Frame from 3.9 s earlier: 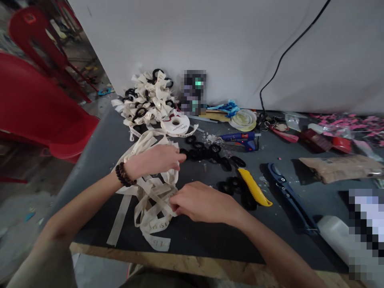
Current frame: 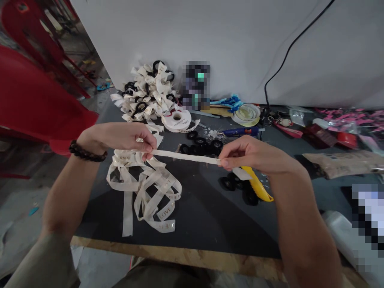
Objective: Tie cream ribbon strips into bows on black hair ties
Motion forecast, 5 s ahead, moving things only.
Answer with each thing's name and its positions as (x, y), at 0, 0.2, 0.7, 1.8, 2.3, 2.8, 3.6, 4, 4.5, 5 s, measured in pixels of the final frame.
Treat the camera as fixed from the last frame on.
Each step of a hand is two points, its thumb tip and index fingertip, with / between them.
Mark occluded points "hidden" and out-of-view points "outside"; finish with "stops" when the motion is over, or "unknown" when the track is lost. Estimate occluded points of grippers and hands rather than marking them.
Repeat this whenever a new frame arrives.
cream ribbon strip: (187, 157) (187, 156) (180, 169) (182, 169) (192, 168) (190, 162) (192, 156) stops
left hand: (158, 158)/(144, 161) (155, 161)/(148, 165) (165, 196)/(154, 174) (160, 169)/(152, 165) (174, 166)/(162, 168) (183, 154)/(178, 156) (192, 146)/(183, 147) (195, 160)/(191, 143) (191, 161)/(183, 156) (194, 162)/(187, 148)
right hand: (214, 167)/(221, 170) (214, 164)/(222, 166) (201, 163)/(205, 165) (202, 164)/(199, 166) (207, 157)/(199, 156) (197, 150)/(194, 147) (192, 146)/(203, 142) (190, 149)/(195, 150) (189, 148)/(190, 149) (184, 148)/(193, 149)

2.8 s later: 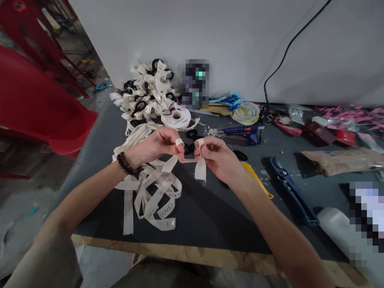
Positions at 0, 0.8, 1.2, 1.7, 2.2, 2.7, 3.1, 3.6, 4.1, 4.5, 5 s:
cream ribbon strip: (190, 160) (192, 154) (193, 154) (190, 157) (191, 155) (189, 153) (190, 150) (190, 150) (191, 150) (188, 146) (191, 150)
left hand: (183, 151)/(178, 154) (192, 144)/(182, 145) (194, 157)/(191, 141) (190, 159)/(183, 154) (193, 160)/(187, 146) (194, 156)/(184, 151) (200, 148)/(184, 149) (196, 153)/(182, 150) (195, 151)/(183, 149) (196, 146)/(184, 147) (190, 144)/(184, 148)
right hand: (197, 148)/(193, 145) (192, 145)/(203, 140) (190, 147)/(195, 148) (188, 146)/(190, 147) (184, 146)/(193, 147) (183, 148)/(186, 151) (189, 140)/(191, 147) (194, 140)/(195, 147) (193, 141)/(191, 146) (189, 145)/(187, 148) (189, 146)/(187, 153)

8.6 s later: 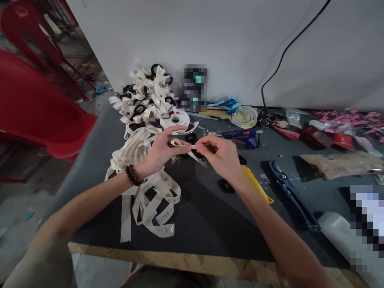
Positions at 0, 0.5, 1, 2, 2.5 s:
cream ribbon strip: (188, 149) (188, 149) (191, 158) (189, 148) (190, 152)
left hand: (194, 148)/(188, 129) (195, 150)/(189, 147) (200, 165)/(199, 145) (194, 148)/(187, 150) (197, 153)/(191, 154)
right hand: (195, 143)/(193, 148) (195, 143)/(190, 140) (194, 142)/(192, 148) (193, 146)/(191, 142) (196, 144)/(205, 144)

